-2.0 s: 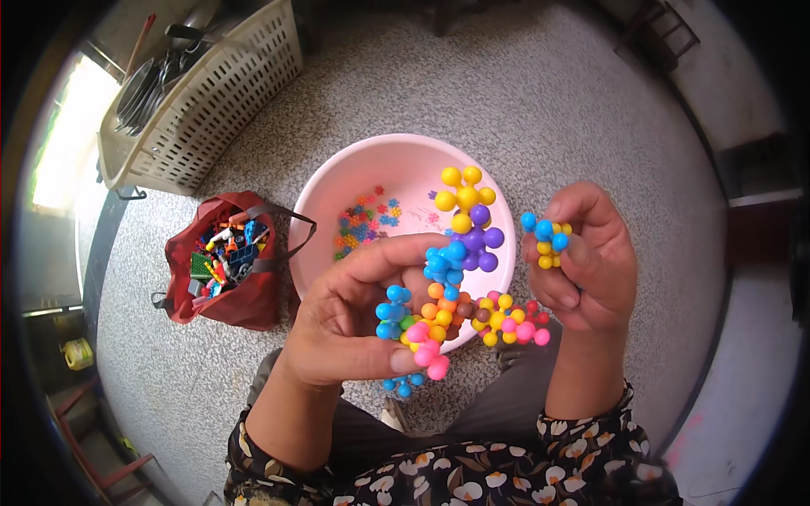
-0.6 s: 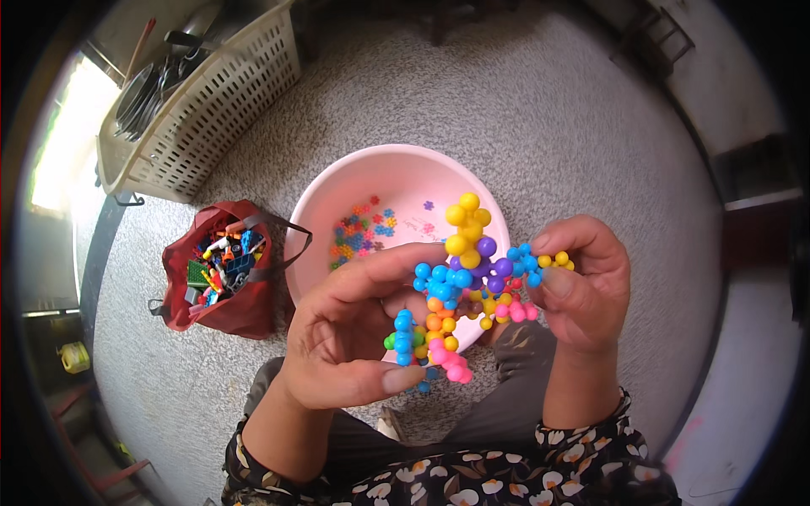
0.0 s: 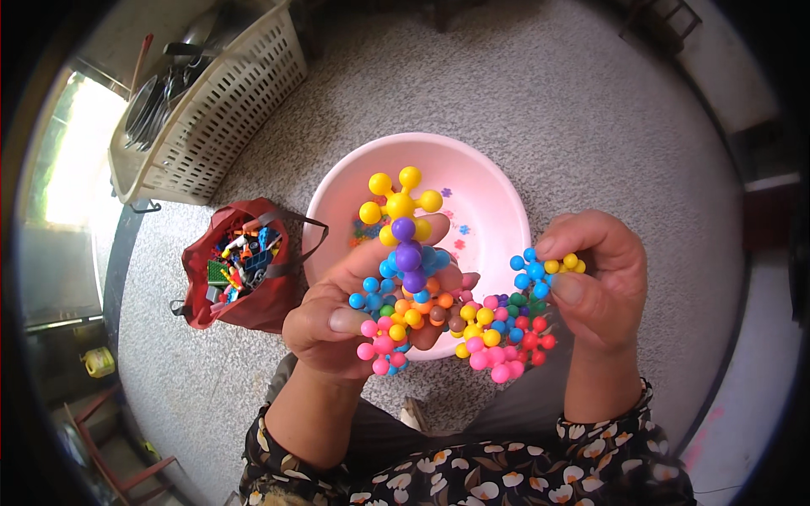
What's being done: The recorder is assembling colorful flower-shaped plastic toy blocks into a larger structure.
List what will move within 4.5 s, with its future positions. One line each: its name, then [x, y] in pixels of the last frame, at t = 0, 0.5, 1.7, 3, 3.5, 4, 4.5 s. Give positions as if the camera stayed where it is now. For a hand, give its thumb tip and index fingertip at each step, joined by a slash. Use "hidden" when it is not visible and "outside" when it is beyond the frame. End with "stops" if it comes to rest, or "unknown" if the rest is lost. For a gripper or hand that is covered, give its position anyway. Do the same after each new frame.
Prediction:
multicolored flower block structure: [433, 301] [429, 291] [440, 291] [399, 301] [436, 292] [432, 307] [446, 322]
blue and yellow flower block pair: [545, 269] [542, 257] [494, 300] [491, 263] [488, 247] [500, 256] [503, 287]
left hand: [309, 328]/[431, 218] [343, 324]/[422, 215] [411, 311]/[417, 222] [432, 274]/[444, 233] [432, 299]/[426, 225] [379, 311]/[423, 227] [428, 310]/[433, 260]
right hand: [554, 287]/[548, 254] [551, 275]/[548, 245] [503, 321]/[493, 288] [500, 281]/[495, 248] [496, 258]/[488, 237] [503, 267]/[498, 247] [511, 290]/[500, 232]

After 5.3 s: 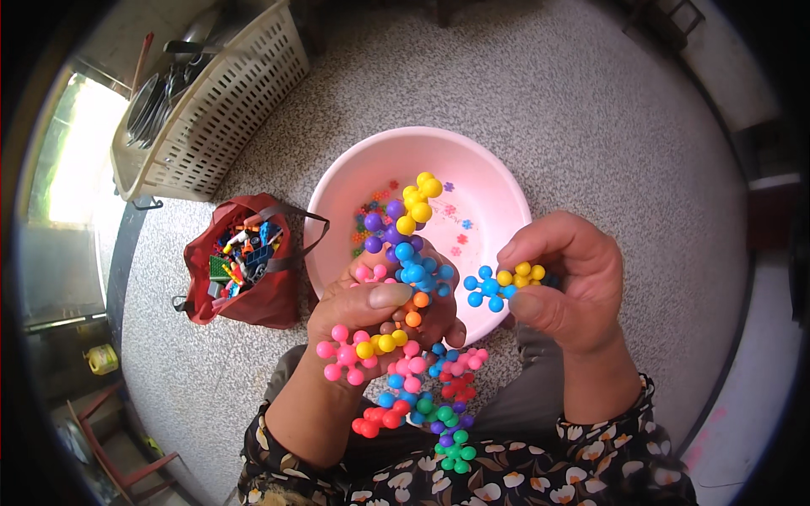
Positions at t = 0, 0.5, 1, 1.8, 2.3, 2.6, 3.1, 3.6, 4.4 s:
multicolored flower block structure: [408, 321] [429, 325] [433, 327] [440, 318] [443, 327] [411, 310] [405, 329] [415, 338] [451, 315]
blue and yellow flower block pair: [504, 282] [495, 289] [499, 282] [502, 269] [503, 280] [455, 256] [449, 270] [466, 283] hidden
blue flower block: [549, 281] [547, 288] [549, 283] hidden hidden [523, 256] [520, 227] [537, 244] [517, 283]
left hand: [389, 284]/[438, 264] [399, 296]/[433, 260] [409, 316]/[449, 262] [435, 296]/[452, 258] [441, 298]/[454, 272] [376, 269]/[428, 238] [389, 295]/[428, 247] [382, 329]/[446, 248] [445, 353]/[428, 239]
right hand: [511, 301]/[511, 257] [496, 310]/[503, 271] [493, 306]/[496, 266] [505, 288]/[511, 261] [500, 294]/[506, 272] [508, 233]/[485, 200] [545, 208]/[509, 214] [565, 211]/[519, 235] [535, 287]/[501, 274]

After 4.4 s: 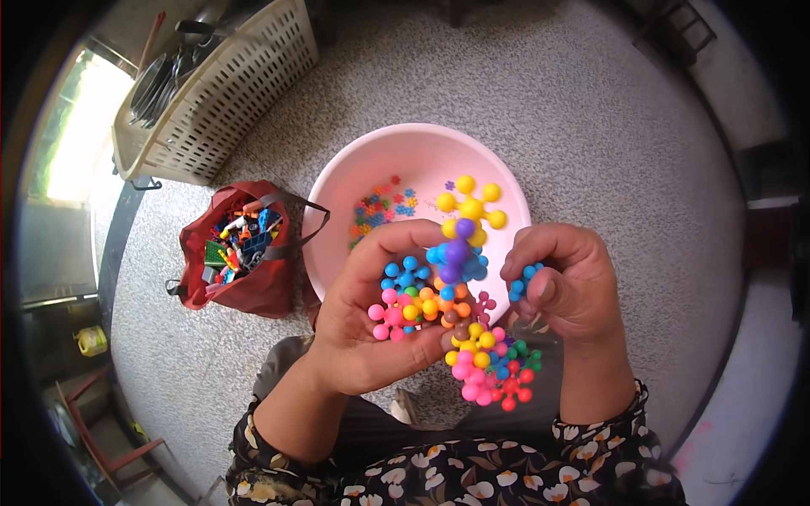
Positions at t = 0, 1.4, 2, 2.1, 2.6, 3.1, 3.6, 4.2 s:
multicolored flower block structure: [458, 310] [474, 315] [475, 313] [474, 313] [472, 317] [422, 252] [261, 214] [202, 257]
blue and yellow flower block pair: hidden hidden hidden hidden hidden [444, 221] [292, 173] [235, 226]
blue flower block: [524, 282] [509, 313] [491, 308] [490, 308] [483, 309] hidden hidden hidden
left hand: [450, 348]/[439, 233] [464, 351]/[453, 251] [464, 341]/[464, 258] [463, 344]/[465, 259] [463, 346]/[462, 263] [380, 274]/[407, 206] [214, 256]/[246, 189] [187, 278]/[223, 226]
right hand: [543, 287]/[507, 273] [524, 329]/[517, 297] [504, 325]/[511, 298] [502, 325]/[510, 299] [495, 327]/[500, 298] [542, 217]/[531, 213] [447, 297]/[450, 294] [372, 286]/[364, 279]

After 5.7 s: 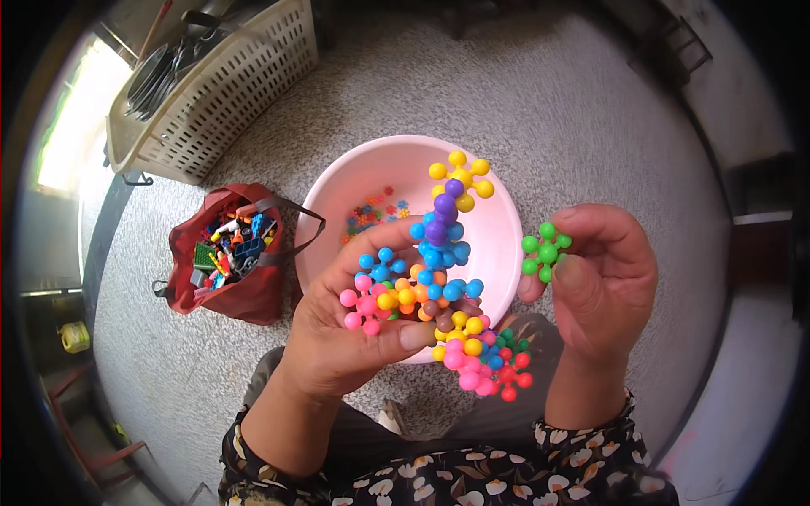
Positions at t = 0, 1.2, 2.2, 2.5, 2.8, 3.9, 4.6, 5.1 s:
multicolored flower block structure: [440, 293] [449, 298] [447, 297] [442, 289] [441, 288] [189, 307] [283, 287] [386, 269]
blue and yellow flower block pair: hidden [450, 233] [437, 240] [430, 232] [428, 231] [198, 268] hidden hidden
blue flower block: [454, 290] [463, 296] [454, 297] [448, 288] [448, 283] [190, 299] [288, 288] hidden
green flower block: [545, 252] [521, 294] [483, 303] [474, 292] [468, 284] [169, 305] [311, 289] [403, 240]
left hand: [427, 338]/[419, 221] [446, 345]/[426, 241] [437, 334]/[423, 258] [440, 331]/[418, 252] [439, 312]/[420, 247] [157, 320]/[175, 284] [272, 314]/[264, 245] [360, 284]/[371, 210]
right hand: [552, 265]/[563, 217] [536, 305]/[545, 264] [498, 307]/[501, 286] unknown

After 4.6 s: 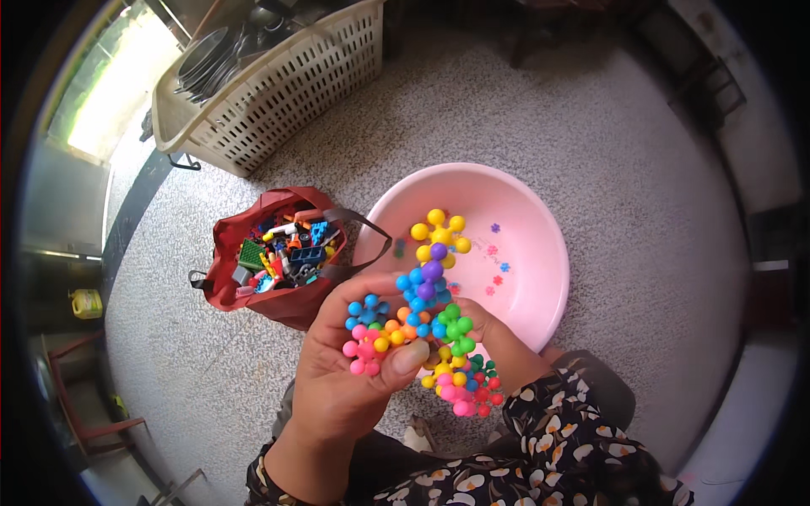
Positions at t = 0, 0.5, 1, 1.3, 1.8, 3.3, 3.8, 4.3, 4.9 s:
multicolored flower block structure: [424, 324] [516, 314] [541, 297] [540, 295] [551, 296] [562, 302] [578, 322] [592, 344] [582, 339]
blue and yellow flower block pair: hidden hidden hidden hidden [542, 257] hidden [558, 283] [565, 307] [544, 308]
blue flower block: [430, 325] hidden hidden hidden [555, 295] [570, 293] hidden hidden hidden
green flower block: [456, 329] [536, 290] [552, 275] [554, 280] [576, 294] [589, 288] [607, 326] [619, 346] [621, 329]
bunch of orange, yellow and blue flower blocks: hidden [566, 288] [607, 281] [609, 290] [624, 292] [616, 293] [624, 288] [630, 275] [626, 283]
left hand: [417, 351]/[396, 276] [502, 328]/[503, 257] [529, 299]/[522, 248] [531, 307]/[529, 255] [543, 329]/[533, 282] [535, 352]/[561, 296] [550, 354]/[560, 302] [564, 437]/[594, 348] [568, 430]/[577, 320]
right hand: [438, 310]/[436, 310] [577, 258]/[567, 277] [612, 262]/[582, 244] [616, 278]/[588, 256] [626, 284]/[612, 262] [620, 283]/[612, 259] [629, 275]/[619, 253] [641, 262]/[630, 243] [635, 268]/[625, 250]

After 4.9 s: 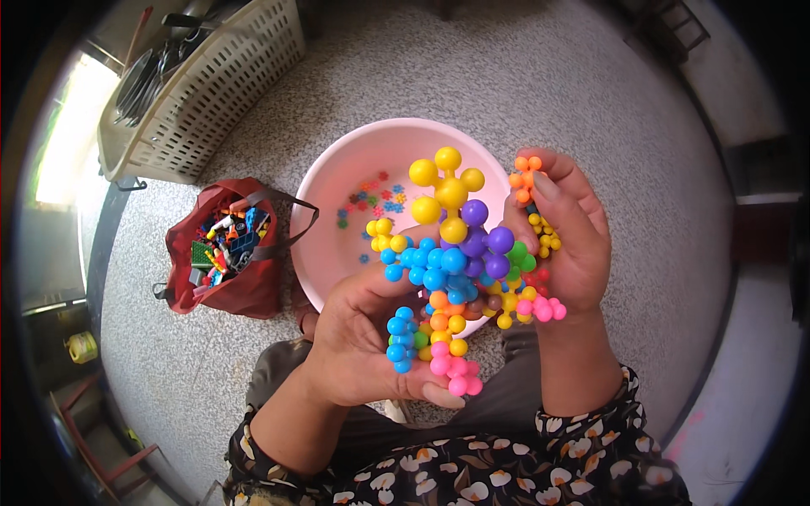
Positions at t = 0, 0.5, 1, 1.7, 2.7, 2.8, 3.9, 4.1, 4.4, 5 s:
multicolored flower block structure: [458, 281] [464, 268] [457, 234] [436, 216] [426, 207] [425, 208] [426, 211] stops
blue and yellow flower block pair: [390, 247] [405, 236] [397, 208] [380, 205] [368, 203] stops
green flower block: [519, 262] [516, 254] [486, 216] [464, 203] [448, 194] [446, 195] [448, 202] [452, 207] stops
bunch of orange, yellow and blue flower blocks: [533, 202] [526, 205] [526, 196] [501, 180] [487, 174] [485, 175] stops
left hand: [455, 406]/[454, 257] [447, 385]/[445, 217] [454, 325]/[409, 168] [424, 278]/[405, 161] [401, 271]/[401, 164] [400, 272]/[401, 164] [410, 283]/[409, 168] stops
right hand: [541, 180]/[523, 160] [531, 183]/[512, 163] [536, 180]/[524, 163] [510, 177]/[499, 166] [496, 178]/[486, 167] [495, 178]/[485, 167] [491, 184]/[482, 171] [493, 185]/[482, 174] stops

